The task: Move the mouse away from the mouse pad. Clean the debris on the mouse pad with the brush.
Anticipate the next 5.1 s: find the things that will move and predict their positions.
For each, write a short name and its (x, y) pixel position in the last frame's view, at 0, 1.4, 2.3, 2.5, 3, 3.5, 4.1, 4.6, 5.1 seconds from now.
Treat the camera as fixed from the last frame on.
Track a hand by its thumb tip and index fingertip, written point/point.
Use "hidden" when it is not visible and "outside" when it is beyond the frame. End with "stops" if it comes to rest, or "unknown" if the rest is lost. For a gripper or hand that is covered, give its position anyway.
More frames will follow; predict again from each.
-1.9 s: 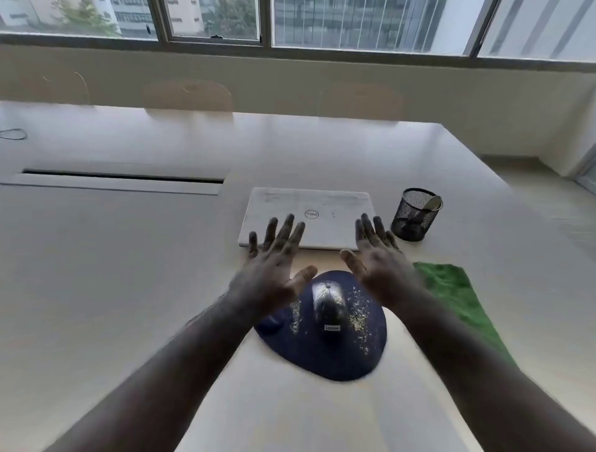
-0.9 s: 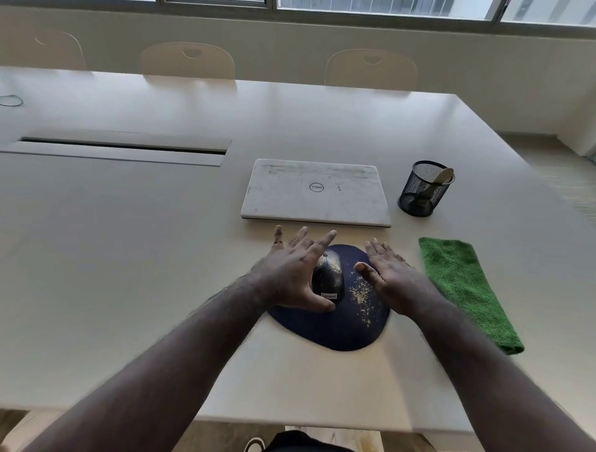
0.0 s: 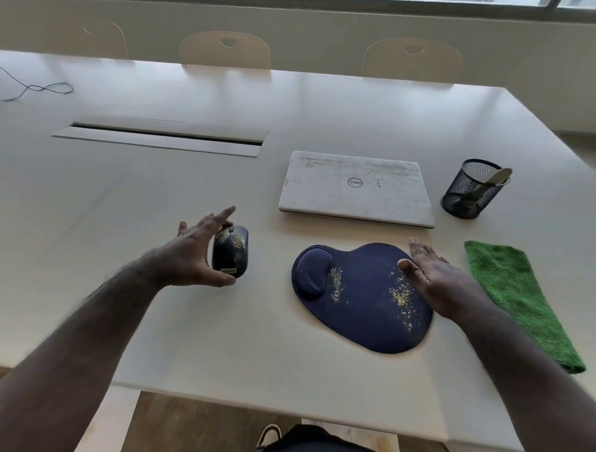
small wooden-handled brush: (487, 186) (487, 186) (491, 181) (489, 183) (513, 163) (425, 251) (419, 258) (418, 268) (422, 273)
left hand: (233, 281)/(232, 206) (279, 253)/(289, 210) (312, 253)/(310, 229) (312, 254)/(310, 229) (308, 253)/(310, 229) stops
right hand: (404, 263)/(411, 239) (403, 262)/(413, 238) (494, 183)/(492, 165) (498, 177)/(494, 172) (544, 159)/(532, 155) (445, 251)/(436, 240) (438, 252)/(428, 245) (439, 256)/(430, 252) (445, 259)/(433, 255)

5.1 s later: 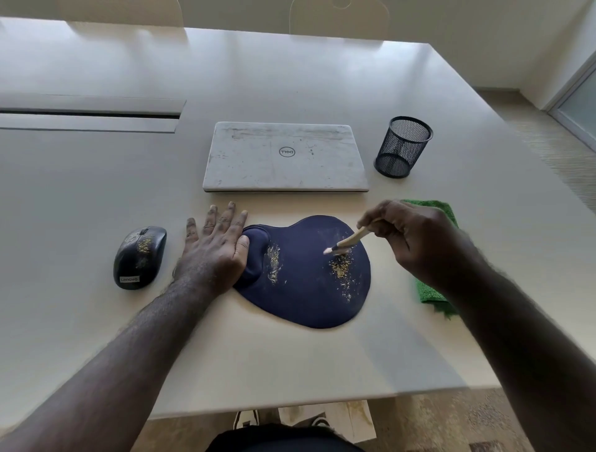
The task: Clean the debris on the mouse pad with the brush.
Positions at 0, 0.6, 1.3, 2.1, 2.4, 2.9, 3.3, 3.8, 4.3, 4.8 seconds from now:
small wooden-handled brush: (351, 240) (348, 243) (350, 249) (355, 268) (363, 272) (356, 277) (367, 279) (366, 249) (366, 259) (366, 268)
right hand: (373, 222)/(361, 219) (369, 236)/(359, 232) (373, 237)/(362, 236) (381, 256)/(369, 254) (386, 254)/(375, 255) (380, 266)/(371, 263) (392, 268)/(381, 264) (384, 239)/(375, 235) (385, 245)/(375, 243) (384, 248)/(372, 249)

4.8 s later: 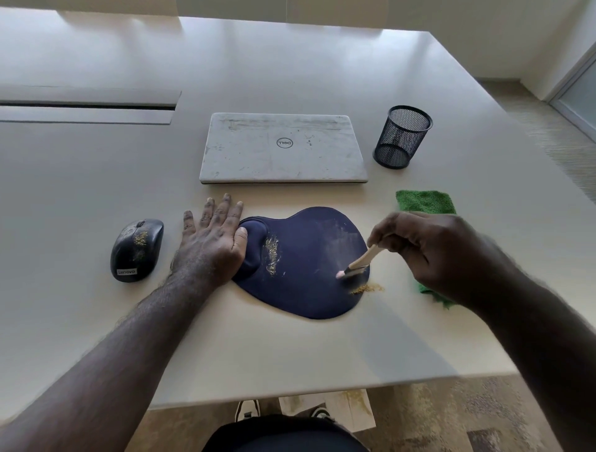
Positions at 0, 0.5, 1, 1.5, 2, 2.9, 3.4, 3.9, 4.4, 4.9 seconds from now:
small wooden-handled brush: (365, 258) (367, 250) (363, 266) (374, 281) (385, 272) (365, 231) (364, 214) (350, 227) (332, 261) (368, 272)
right hand: (383, 237)/(371, 239) (390, 230)/(378, 231) (385, 258)/(374, 253) (401, 261)/(385, 263) (410, 253)/(396, 250) (384, 212)/(373, 209) (381, 198)/(372, 194) (366, 220)/(354, 217) (351, 249)/(340, 252) (386, 242)/(371, 245)

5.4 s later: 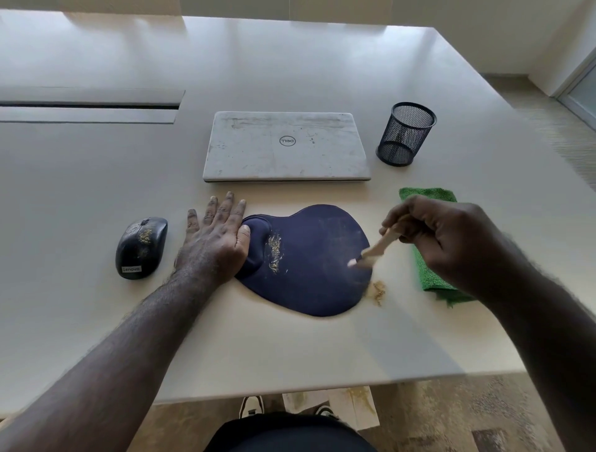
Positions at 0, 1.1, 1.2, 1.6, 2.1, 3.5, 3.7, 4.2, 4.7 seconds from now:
small wooden-handled brush: (377, 249) (364, 225) (374, 231) (376, 251) (371, 256) (376, 251) (372, 253) (366, 219) (344, 215)
right hand: (400, 218)/(387, 222) (384, 207)/(372, 206) (393, 203)/(380, 202) (399, 221)/(387, 223) (396, 237)/(384, 241) (401, 221)/(385, 224) (398, 228)/(382, 231) (390, 198)/(375, 197) (358, 194)/(346, 193)

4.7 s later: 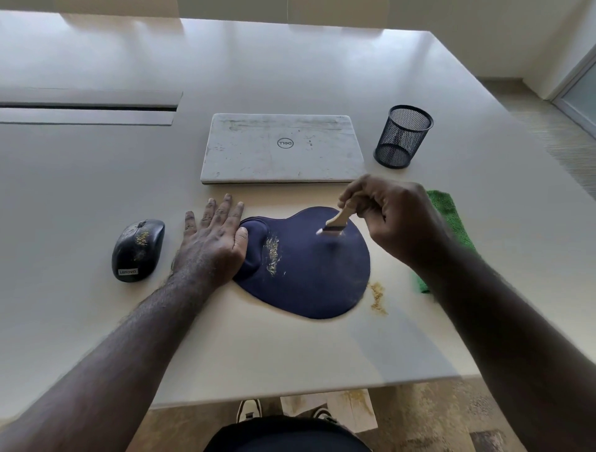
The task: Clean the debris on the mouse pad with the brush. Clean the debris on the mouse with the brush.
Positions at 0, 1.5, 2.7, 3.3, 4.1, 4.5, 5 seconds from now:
small wooden-handled brush: (342, 217) (363, 230) (181, 202) (141, 210) (147, 212) (138, 223) (127, 228)
left hand: (238, 227)/(236, 198) (237, 227)/(235, 198) (120, 274)/(117, 203) (132, 287)/(145, 215) stops
right hand: (355, 197)/(344, 195) (384, 207)/(369, 206) (205, 196)/(187, 182) (149, 206)/(143, 198) (163, 195)/(150, 192) (155, 201)/(143, 200) (146, 215)/(137, 214)

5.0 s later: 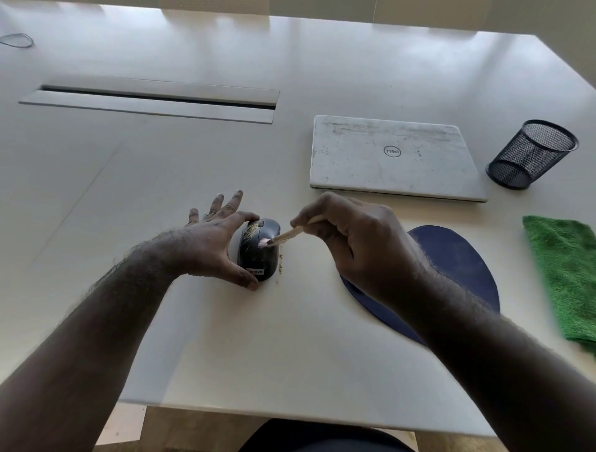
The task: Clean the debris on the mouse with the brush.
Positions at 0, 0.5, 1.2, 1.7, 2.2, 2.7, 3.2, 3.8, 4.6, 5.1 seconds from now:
small wooden-handled brush: (288, 235) (291, 258) (288, 253) (288, 246) (298, 221) (293, 208) (291, 229) (293, 237) (295, 238) (289, 256)
right hand: (308, 224)/(298, 222) (305, 238)/(295, 237) (303, 228)/(294, 227) (313, 222)/(302, 218) (324, 196)/(309, 189) (314, 190)/(300, 183) (311, 213)/(300, 210) (317, 208)/(306, 205) (318, 214)/(307, 211) (307, 227)/(294, 226)

